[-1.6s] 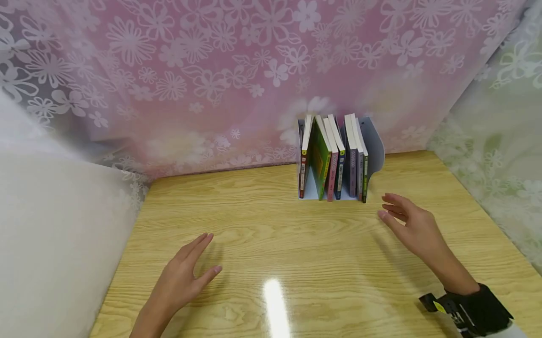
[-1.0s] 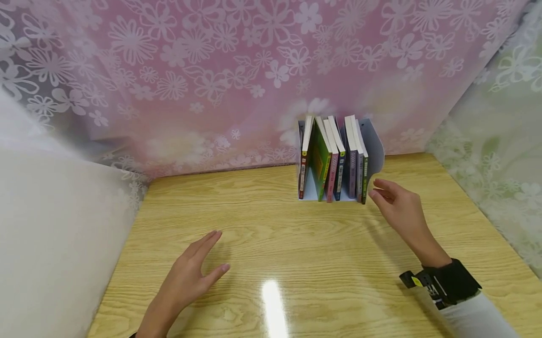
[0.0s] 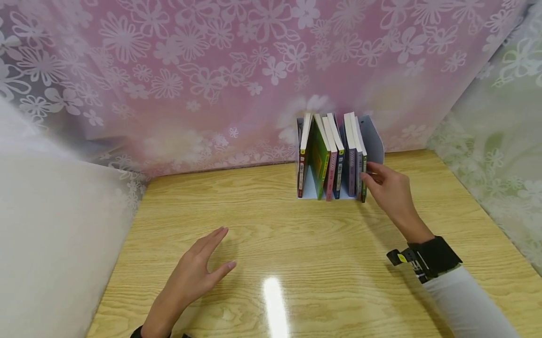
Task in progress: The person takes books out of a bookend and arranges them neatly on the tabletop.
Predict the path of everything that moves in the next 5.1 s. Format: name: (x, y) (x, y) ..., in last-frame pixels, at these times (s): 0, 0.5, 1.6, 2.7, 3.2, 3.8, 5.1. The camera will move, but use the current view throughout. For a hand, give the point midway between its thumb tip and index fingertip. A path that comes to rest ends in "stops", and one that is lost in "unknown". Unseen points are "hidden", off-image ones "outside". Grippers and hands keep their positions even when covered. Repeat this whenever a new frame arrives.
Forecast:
Sherlock Holmes book with red front and green back: (362, 161) (366, 159) (376, 167) (381, 188) (371, 198) (352, 202) (320, 202)
right hand: (367, 169) (373, 166) (387, 171) (395, 195) (390, 207) (372, 211) (332, 211)

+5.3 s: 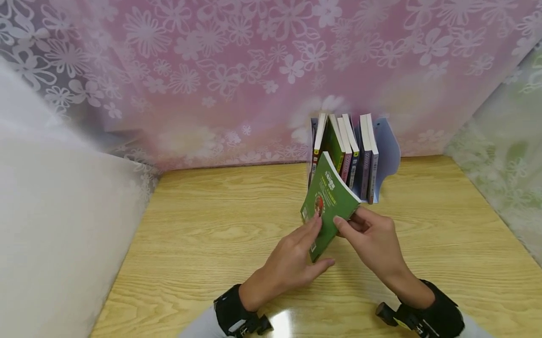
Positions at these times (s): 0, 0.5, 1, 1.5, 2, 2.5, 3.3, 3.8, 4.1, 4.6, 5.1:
Sherlock Holmes book with red front and green back: (329, 204) (319, 196) (324, 194) (309, 193) (288, 187) (273, 182) (276, 182) (279, 183) (281, 184) (283, 188) (284, 190)
left hand: (332, 240) (313, 226) (300, 216) (291, 209) (271, 208) (259, 196) (262, 193) (261, 192) (264, 193) (264, 195) (266, 197)
right hand: (338, 214) (327, 212) (320, 206) (326, 199) (319, 206) (306, 209) (307, 204) (308, 203) (308, 202) (309, 203) (310, 206)

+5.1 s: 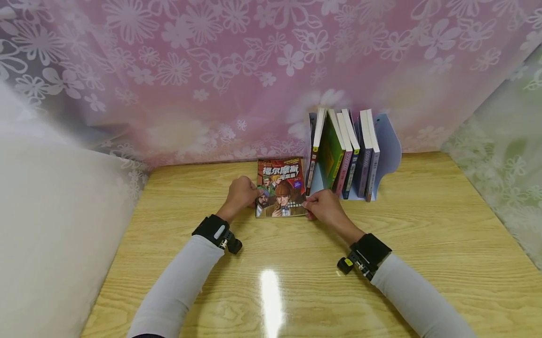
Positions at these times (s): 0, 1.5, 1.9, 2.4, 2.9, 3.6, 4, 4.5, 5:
left hand: (262, 195) (261, 196) (263, 196) (257, 189) (261, 192) (270, 199) (272, 204) (277, 213) (281, 217)
right hand: (307, 205) (306, 210) (310, 213) (321, 209) (348, 199) (376, 177) (374, 167) (377, 161) (387, 166)

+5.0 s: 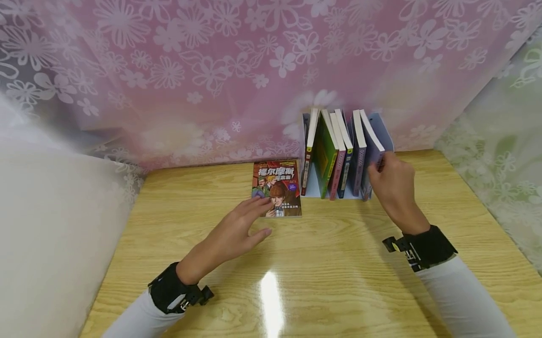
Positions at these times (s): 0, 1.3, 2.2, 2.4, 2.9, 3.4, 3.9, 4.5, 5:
lavender book with red deer cover: (372, 155) (376, 170) (372, 181) (369, 182) (357, 186) (349, 186) (335, 188) (330, 190) (321, 191)
left hand: (276, 217) (287, 212) (310, 216) (321, 219) (339, 228) (340, 227) (327, 215) (313, 211) (304, 203)
right hand: (380, 165) (388, 178) (390, 188) (386, 190) (380, 195) (365, 198) (348, 201) (336, 197) (336, 185)

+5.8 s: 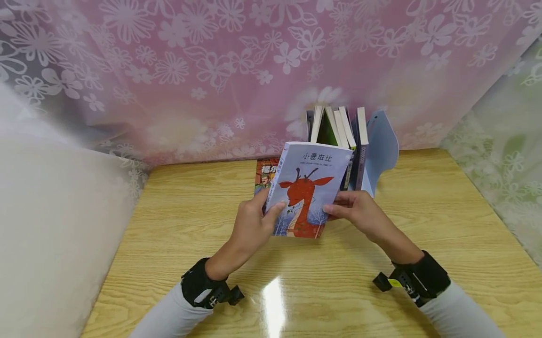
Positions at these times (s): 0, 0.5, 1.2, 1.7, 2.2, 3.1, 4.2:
lavender book with red deer cover: (306, 190) (286, 183) (253, 175) (234, 174) (229, 179) (229, 187) (229, 188)
left hand: (286, 199) (264, 191) (234, 182) (218, 179) (214, 184) (216, 193) (215, 195)
right hand: (327, 205) (316, 200) (284, 190) (261, 183) (254, 186) (257, 191) (254, 193)

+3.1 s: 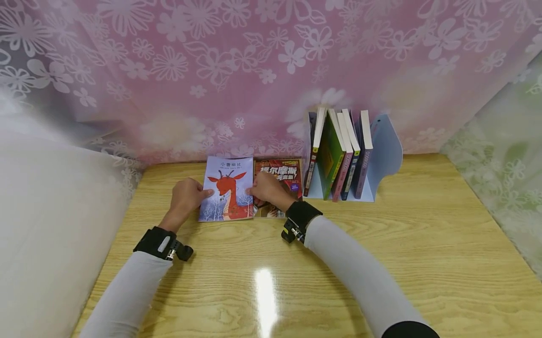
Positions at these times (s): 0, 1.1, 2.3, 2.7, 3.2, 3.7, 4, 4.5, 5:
left hand: (213, 195) (212, 196) (212, 198) (212, 198) (211, 198) (214, 202) (216, 200) (224, 198) (230, 198)
right hand: (255, 193) (252, 195) (254, 199) (253, 198) (253, 198) (258, 202) (257, 202) (269, 208) (284, 200)

